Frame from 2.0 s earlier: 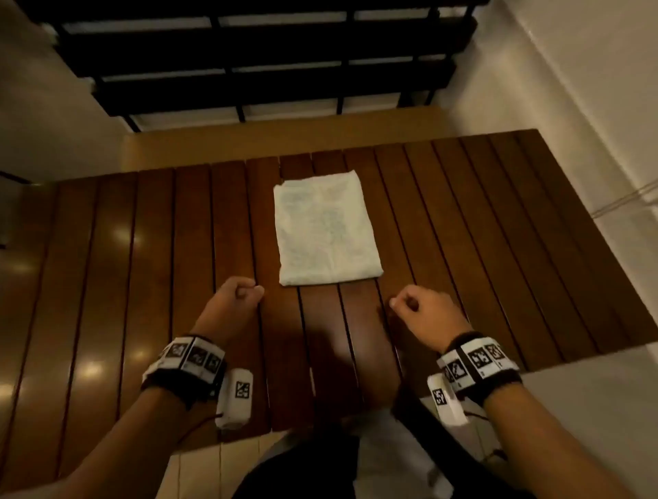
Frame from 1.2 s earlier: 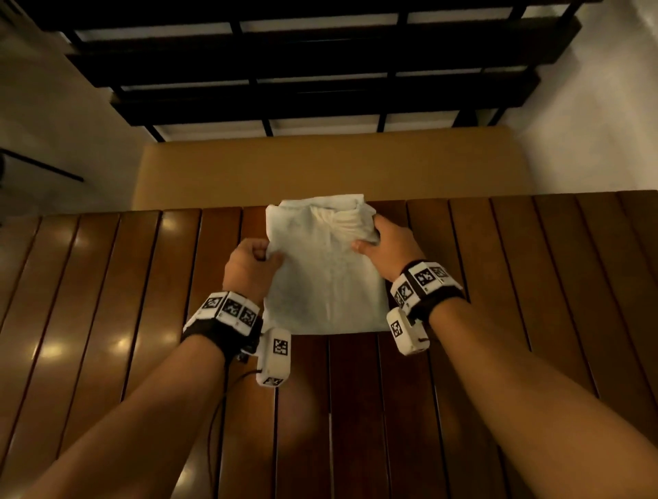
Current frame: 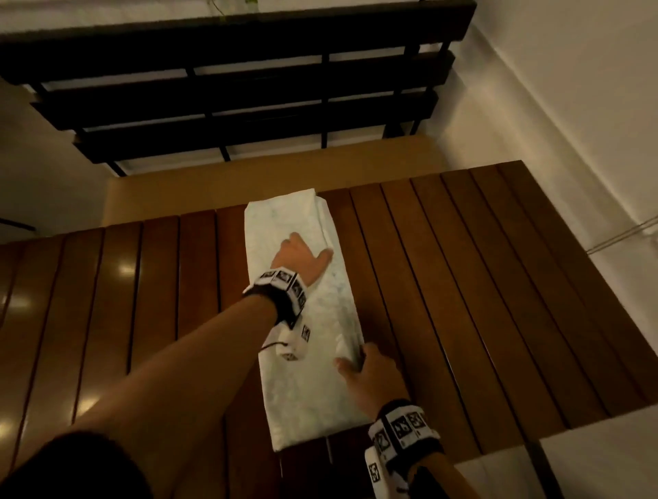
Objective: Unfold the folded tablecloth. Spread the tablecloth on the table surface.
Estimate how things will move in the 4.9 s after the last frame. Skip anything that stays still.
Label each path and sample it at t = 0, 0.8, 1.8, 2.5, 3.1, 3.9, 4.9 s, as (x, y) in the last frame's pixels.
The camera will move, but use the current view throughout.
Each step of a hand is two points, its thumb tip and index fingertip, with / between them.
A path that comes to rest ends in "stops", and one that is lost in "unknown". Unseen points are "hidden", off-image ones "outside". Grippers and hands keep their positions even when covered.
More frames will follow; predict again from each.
pale blue leaf-patterned tablecloth: (305, 319) (282, 302) (258, 318) (311, 305) (311, 305) (306, 306) (308, 312)
left hand: (331, 249)/(296, 241) (208, 239)/(198, 242) (305, 270)/(291, 265) (372, 283)/(371, 276) (161, 451)/(184, 417) (225, 405)/(234, 352) (205, 241)/(204, 230)
right hand: (335, 359)/(354, 354) (218, 375)/(233, 370) (291, 351)/(298, 338) (471, 325)/(475, 322) (309, 392)/(313, 368) (275, 362)/(275, 329) (371, 225)/(370, 225)

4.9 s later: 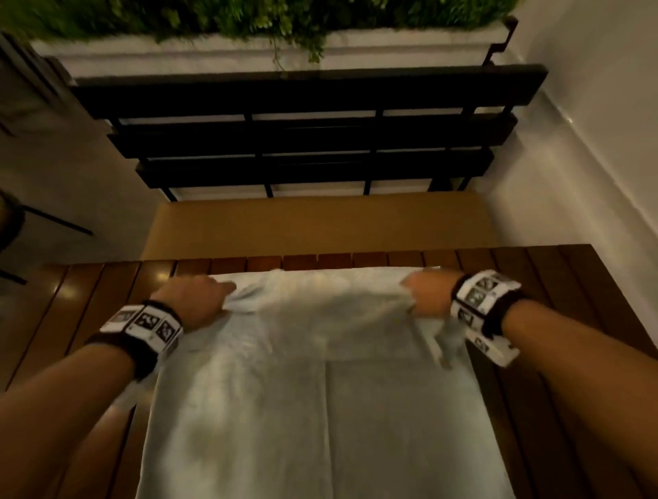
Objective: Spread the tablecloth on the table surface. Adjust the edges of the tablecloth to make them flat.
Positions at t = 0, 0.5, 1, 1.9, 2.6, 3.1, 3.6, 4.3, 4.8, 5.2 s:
pale blue leaf-patterned tablecloth: (324, 386) (321, 322) (325, 339) (320, 339) (313, 416) (307, 462) (288, 480) (286, 446) (298, 422) (292, 402)
left hand: (228, 305)/(231, 291) (189, 213)/(191, 194) (252, 302)/(254, 289) (266, 322)/(251, 282) unknown
right hand: (407, 313)/(406, 310) (407, 198)/(406, 179) (381, 247)/(381, 230) (366, 302)/(368, 294) outside outside outside outside (433, 327)/(441, 341) (433, 299)/(440, 308)

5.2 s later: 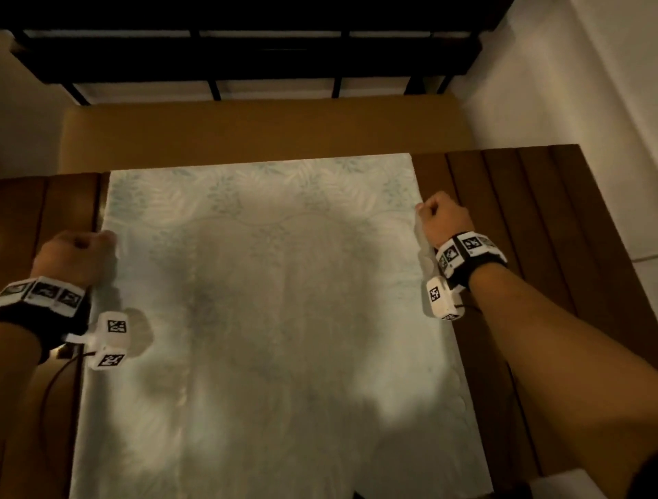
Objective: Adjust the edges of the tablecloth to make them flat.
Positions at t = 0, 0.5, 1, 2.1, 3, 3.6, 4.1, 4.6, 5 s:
pale blue leaf-patterned tablecloth: (272, 324) (257, 330) (291, 309) (282, 357) (200, 366) (69, 372) (42, 383) (122, 382) (126, 404)
left hand: (113, 234)/(107, 254) (308, 330)/(312, 302) (425, 364)/(455, 334) (204, 187)/(208, 183) outside outside outside outside outside
right hand: (421, 204)/(427, 214) (431, 360)/(452, 356) (446, 358)/(448, 361) (269, 403)/(286, 444) outside outside outside outside/(143, 488) outside

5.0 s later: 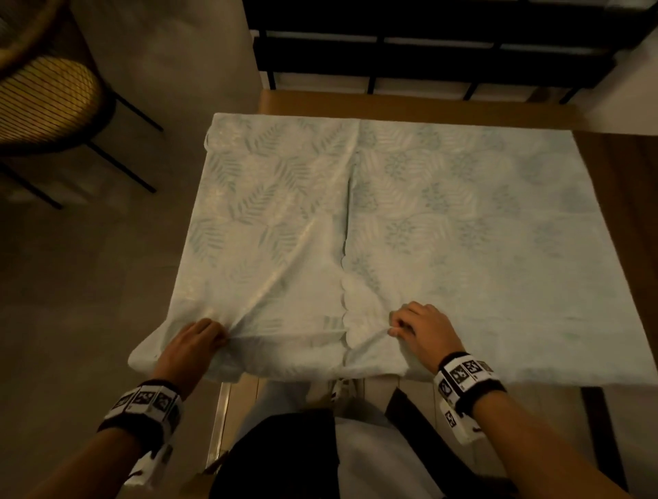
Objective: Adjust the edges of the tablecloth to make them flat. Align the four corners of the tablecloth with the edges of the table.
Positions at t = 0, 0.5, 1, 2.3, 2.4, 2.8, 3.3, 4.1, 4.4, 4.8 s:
pale blue leaf-patterned tablecloth: (396, 252) (371, 242) (359, 240) (387, 250) (387, 255) (333, 240) (353, 236) (355, 251) (360, 249) (366, 251)
left hand: (226, 341)/(223, 346) (228, 209)/(230, 207) (244, 112)/(240, 117) (240, 368)/(235, 369) (236, 371)/(232, 365) (142, 340)/(149, 359) (151, 353)/(161, 357) (117, 369)/(122, 363) (107, 360)/(112, 358) (116, 379)/(120, 380)
right hand: (390, 331)/(398, 331) (389, 212)/(391, 216) (395, 121)/(397, 122) (372, 374)/(375, 374) (359, 374)/(364, 373) (145, 381)/(149, 346) (178, 375)/(175, 366) (180, 379)/(174, 366) (175, 375)/(171, 366) (176, 373)/(173, 363)

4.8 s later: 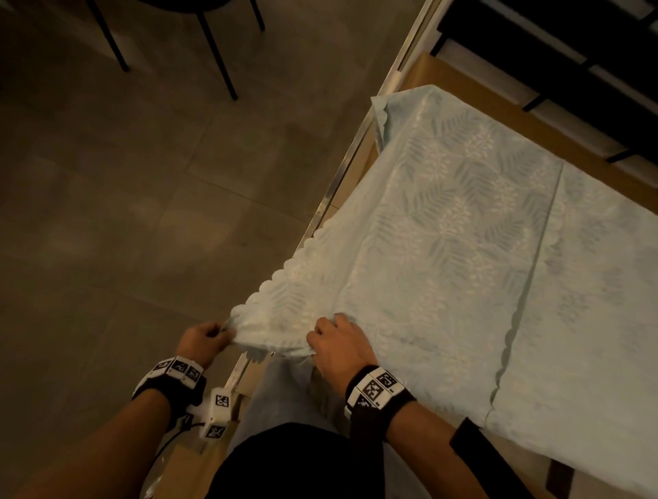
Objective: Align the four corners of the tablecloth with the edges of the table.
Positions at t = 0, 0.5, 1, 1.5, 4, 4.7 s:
pale blue leaf-patterned tablecloth: (499, 293) (494, 289) (495, 288) (505, 290) (505, 290) (524, 297)
left hand: (233, 333)/(232, 333) (215, 329)/(214, 327) (205, 332)/(203, 332) (278, 261)/(275, 269) (391, 159)/(388, 158) (602, 244)/(555, 208)
right hand: (321, 364)/(319, 353) (317, 347)/(312, 338) (317, 348)/(313, 339) (394, 287)/(392, 264) (513, 304)/(535, 310) (558, 361)/(561, 364)

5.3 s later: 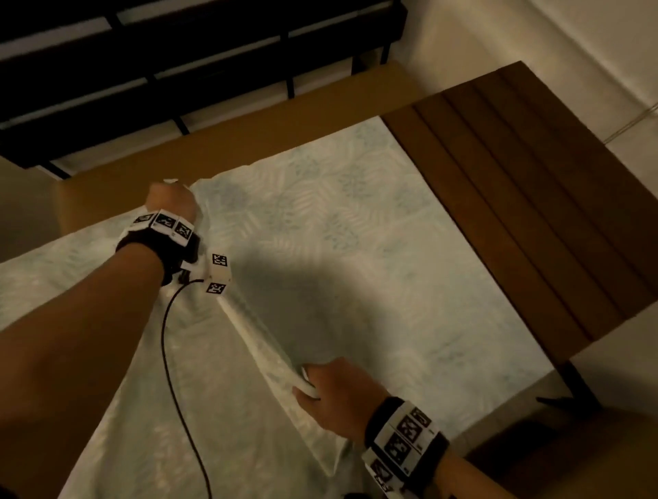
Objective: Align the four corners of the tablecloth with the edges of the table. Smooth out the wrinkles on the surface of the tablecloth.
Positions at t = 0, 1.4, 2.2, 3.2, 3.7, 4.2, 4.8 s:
pale blue leaf-patterned tablecloth: (283, 314) (508, 194) (502, 220) (475, 260) (463, 214) (446, 196) (481, 198)
left hand: (190, 191)/(185, 196) (591, 35)/(577, 38) (563, 315)/(536, 288) (546, 388)/(527, 385) (431, 195)/(425, 192) (372, 116)/(360, 121) (457, 189)/(451, 175)
right hand: (286, 388)/(301, 388) outside outside outside (578, 172)/(580, 171) (494, 73)/(494, 74) (568, 160)/(558, 154)

